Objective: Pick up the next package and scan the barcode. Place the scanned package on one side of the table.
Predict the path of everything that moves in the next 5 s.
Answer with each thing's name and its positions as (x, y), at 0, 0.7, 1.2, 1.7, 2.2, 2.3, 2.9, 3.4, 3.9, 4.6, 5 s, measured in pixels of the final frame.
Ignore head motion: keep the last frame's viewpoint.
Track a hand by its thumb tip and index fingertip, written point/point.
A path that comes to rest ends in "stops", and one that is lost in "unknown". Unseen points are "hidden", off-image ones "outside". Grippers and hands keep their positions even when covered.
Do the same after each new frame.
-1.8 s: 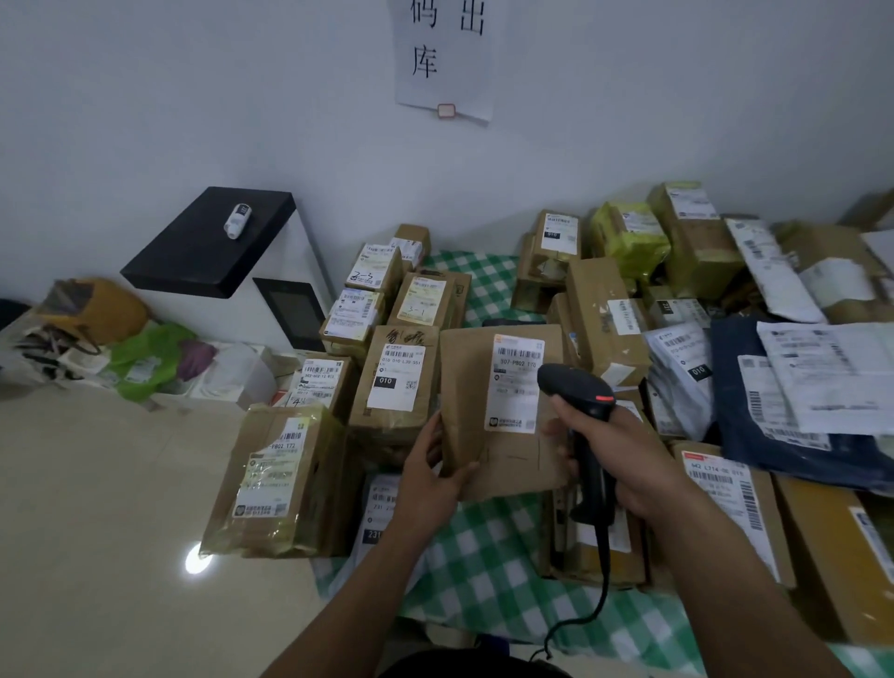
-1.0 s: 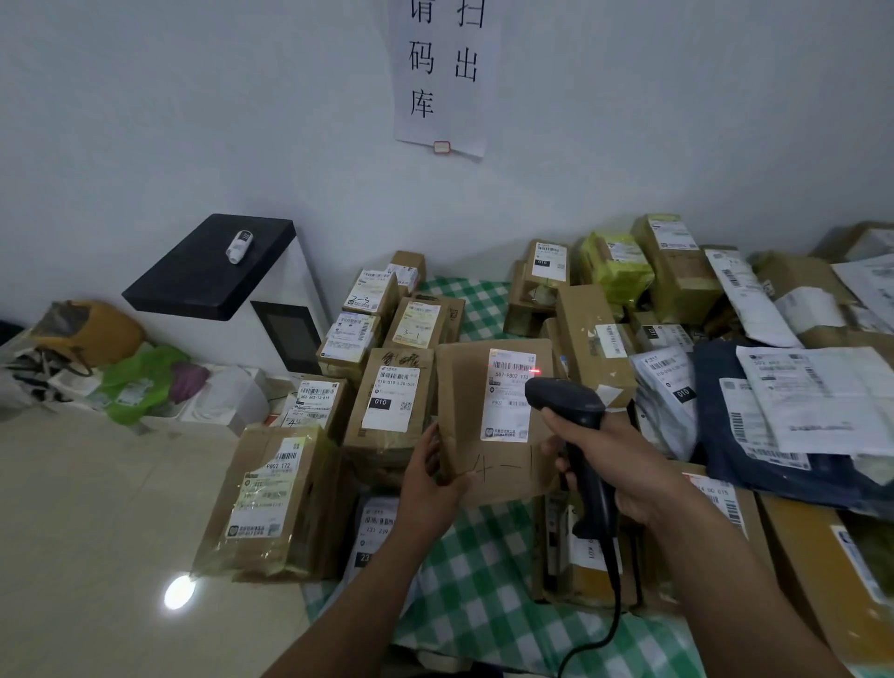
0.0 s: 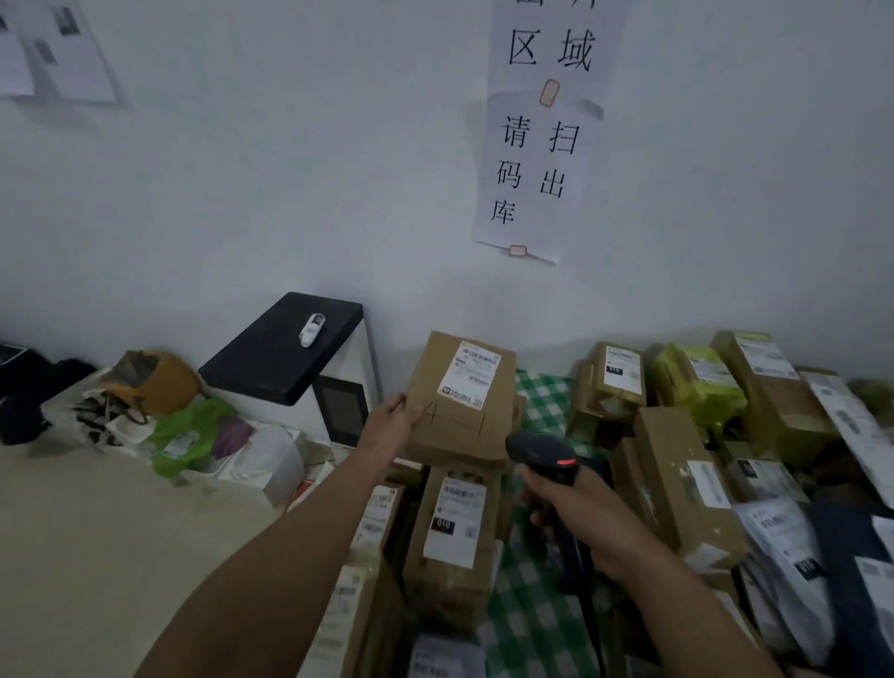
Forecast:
black handheld barcode scanner: (556, 489) (558, 492) (662, 543) (674, 540) (665, 530) (654, 520) (624, 510) (606, 503) (571, 481) (670, 515) (678, 523)
flat cardboard box marked 4-1: (462, 398) (465, 392) (484, 361) stops
flat black plastic-wrapped package: hidden (523, 463) (576, 489) (583, 485) (566, 441) (553, 426) (522, 405) (492, 399) (451, 400) stops
small grey mailer bag: hidden hidden hidden (580, 530) (580, 530) (580, 530) (580, 530) (580, 530) (580, 530) (583, 500) (583, 502)
left hand: (419, 405)/(415, 395) (432, 393)/(425, 373) (575, 515)/(568, 496) (570, 516)/(546, 494) (542, 468)/(514, 427) (528, 456)/(503, 415) (507, 440)/(477, 402) (479, 441)/(448, 400) (440, 417)/(420, 393) (578, 517)/(572, 507) (573, 527)/(561, 518)
right hand: (518, 466)/(517, 460) (527, 469)/(529, 469) (627, 509)/(625, 508) (641, 513)/(633, 522) (628, 500)/(625, 510) (620, 491)/(616, 492) (584, 474)/(583, 478) (566, 469)/(565, 468) (533, 455)/(536, 448) (634, 485)/(629, 491) (643, 494)/(639, 502)

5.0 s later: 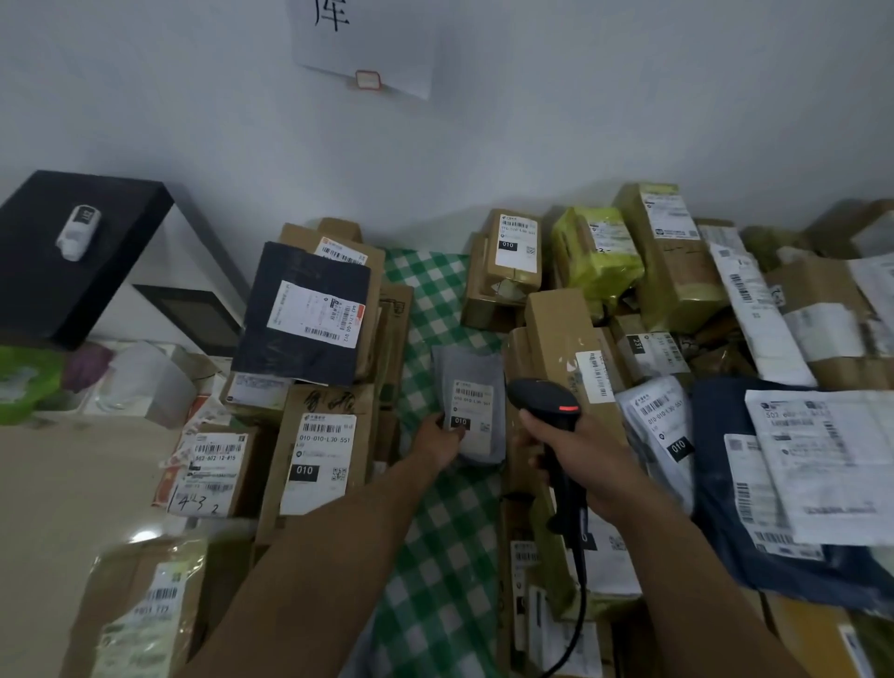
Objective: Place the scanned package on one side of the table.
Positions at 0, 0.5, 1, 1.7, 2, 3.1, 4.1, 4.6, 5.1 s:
black handheld barcode scanner: (556, 439) (550, 455) (539, 474) (547, 498) (505, 533) outside outside outside outside
small grey mailer bag: (471, 404) (466, 426) (449, 400) (442, 427) (414, 552) outside outside stops
small yellow-taped box with 010 label: (592, 556) (592, 556) (592, 556) (592, 556) (592, 556) (592, 556) (592, 581) (480, 619) (416, 638)
left hand: (461, 431)/(451, 420) (446, 445)/(439, 427) (434, 439)/(416, 403) (431, 453)/(409, 417) (376, 571)/(367, 529) outside (584, 585)/(577, 564) (487, 656)/(419, 589) (436, 662)/(376, 606)
right hand: (520, 413)/(517, 418) (511, 427)/(507, 439) (493, 437)/(492, 436) (500, 463)/(499, 457) (458, 515)/(454, 510) outside outside outside/(559, 658) outside

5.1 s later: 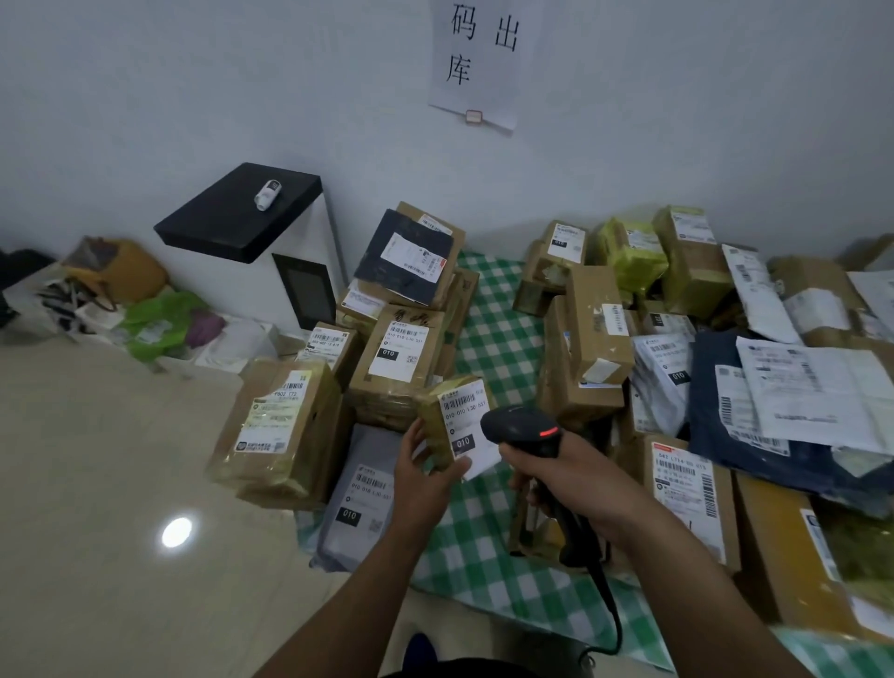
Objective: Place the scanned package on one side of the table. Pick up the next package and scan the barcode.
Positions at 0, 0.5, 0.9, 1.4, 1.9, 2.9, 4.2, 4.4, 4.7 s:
black handheld barcode scanner: (541, 463) (531, 463) (515, 476) (499, 484) (550, 462) (705, 407) (583, 447) (576, 454) (574, 460)
small yellow-taped box with 010 label: (460, 428) (451, 431) (397, 456) (371, 451) stops
long narrow cardboard box: (599, 324) (599, 324) (599, 324) (599, 324) (599, 324) (607, 303) (511, 382) (499, 400) (497, 409)
left hand: (468, 466)/(431, 423) (458, 467)/(418, 424) (387, 478)/(365, 446) (409, 471)/(368, 437) (432, 460)/(419, 416) (629, 336)/(599, 301) (459, 413)/(477, 366) (449, 419)/(468, 379) (450, 424)/(462, 384)
right hand: (502, 445)/(497, 438) (491, 449)/(487, 442) (475, 462)/(475, 451) (457, 474)/(457, 460) (512, 441)/(515, 441) (671, 380)/(665, 384) (542, 449)/(547, 419) (540, 458)/(543, 421) (542, 471)/(546, 433)

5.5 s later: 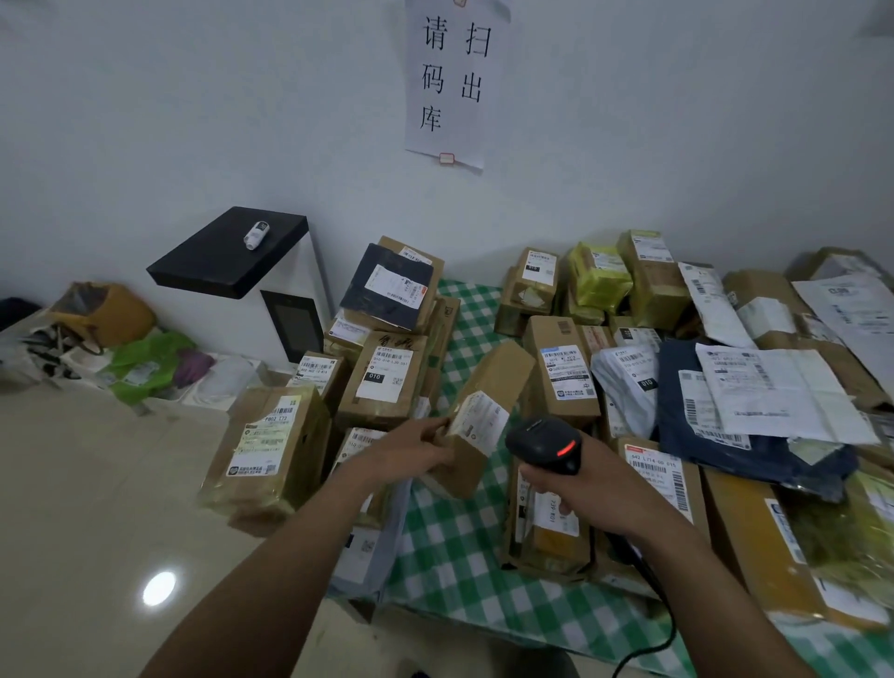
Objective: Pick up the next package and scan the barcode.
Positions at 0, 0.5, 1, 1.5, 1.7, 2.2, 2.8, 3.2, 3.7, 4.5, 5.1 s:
black handheld barcode scanner: (556, 461) (548, 492) (547, 497) (547, 496) (575, 496) (624, 515) (551, 477) (531, 473) (530, 475) (561, 451) (562, 434)
long narrow cardboard box: (481, 417) (457, 482) (448, 472) (427, 484) (427, 492) stops
small orange-brown box: (556, 526) (556, 526) (556, 526) (556, 526) (556, 526) (553, 510) (485, 452) (468, 418) (469, 420) (466, 409) (465, 397)
left hand: (456, 456)/(458, 417) (460, 526)/(451, 492) (473, 531)/(445, 483) (448, 567)/(436, 517) (493, 519)/(485, 486) (568, 533)/(558, 507) (484, 478)/(473, 445) (457, 439)/(446, 398) (454, 438)/(446, 402) (464, 430)/(454, 407) (466, 411)/(448, 392)
right hand: (522, 466)/(526, 431) (513, 492)/(516, 477) (517, 497)/(517, 494) (514, 494)/(518, 496) (545, 486)/(548, 488) (588, 497)/(592, 479) (519, 474)/(527, 447) (501, 479)/(515, 441) (500, 483)/(515, 441) (528, 453)/(534, 427) (535, 435)/(540, 419)

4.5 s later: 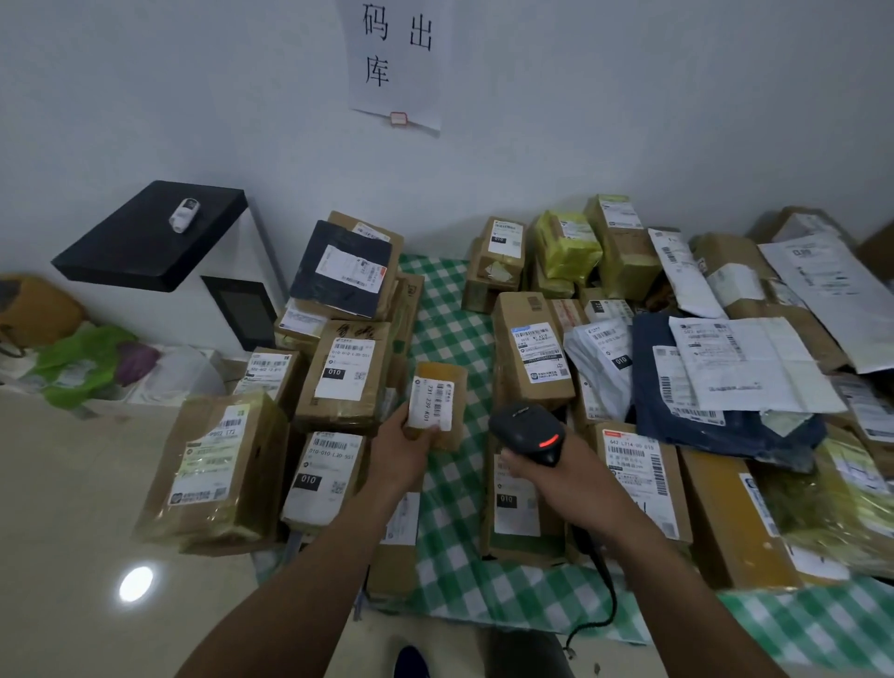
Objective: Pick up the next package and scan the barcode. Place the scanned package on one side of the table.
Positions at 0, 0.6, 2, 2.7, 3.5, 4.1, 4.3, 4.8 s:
black handheld barcode scanner: (539, 450) (539, 428) (584, 491) (579, 489) (523, 475) (519, 476) (519, 453) (539, 344)
small orange-brown box: (436, 404) (434, 387) (420, 396) stops
printed cardboard box with green edge: (521, 503) (521, 503) (522, 493) (501, 479) (458, 432) (450, 430) (452, 416) (452, 296)
left hand: (435, 427)/(423, 401) (436, 402)/(416, 382) (522, 529)/(503, 506) (479, 532)/(455, 469) (443, 492)/(436, 425) (436, 491)/(428, 420) (438, 477)/(422, 409) (428, 341)/(411, 311)
right hand: (505, 455)/(509, 425) (510, 431)/(514, 412) (550, 487)/(552, 469) (543, 478)/(544, 475) (481, 463)/(483, 451) (476, 461)/(475, 448) (480, 438)/(477, 427) (504, 324)/(503, 332)

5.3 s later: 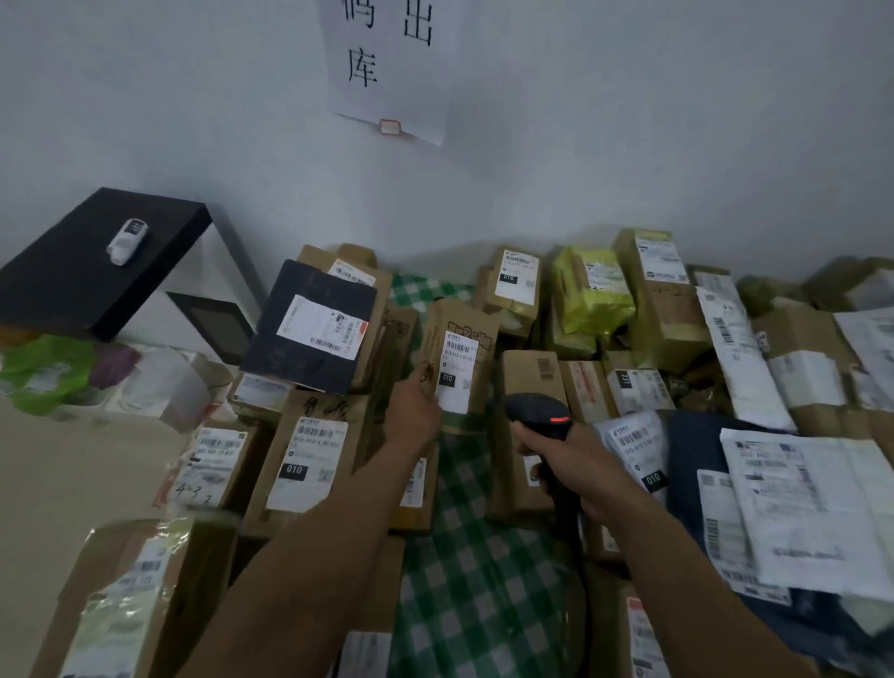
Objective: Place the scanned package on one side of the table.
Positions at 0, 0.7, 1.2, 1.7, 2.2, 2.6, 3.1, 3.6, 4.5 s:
black handheld barcode scanner: (550, 447) (558, 448) (609, 473) (582, 490) (574, 464) (558, 460) (555, 457) (554, 440) (552, 408)
printed cardboard box with green edge: (455, 363) (445, 383) (449, 398) stops
tall cardboard box with blue-white label: (531, 412) (531, 412) (537, 429) (521, 420) (479, 379) (467, 378) (463, 379) (448, 354) (426, 355)
left hand: (436, 394)/(437, 370) (461, 413)/(462, 407) (540, 465)/(530, 439) (516, 478)/(495, 437) (481, 438)/(460, 390) (469, 437)/(445, 386) (464, 437)/(442, 386) (448, 392)/(433, 364) (465, 399)/(428, 352)
right hand: (514, 422)/(516, 421) (527, 423)/(526, 423) (578, 447)/(571, 439) (545, 463)/(543, 456) (535, 437)/(536, 431) (515, 439)/(512, 426) (514, 437)/(512, 423) (514, 417)/(513, 406) (521, 386)/(520, 382)

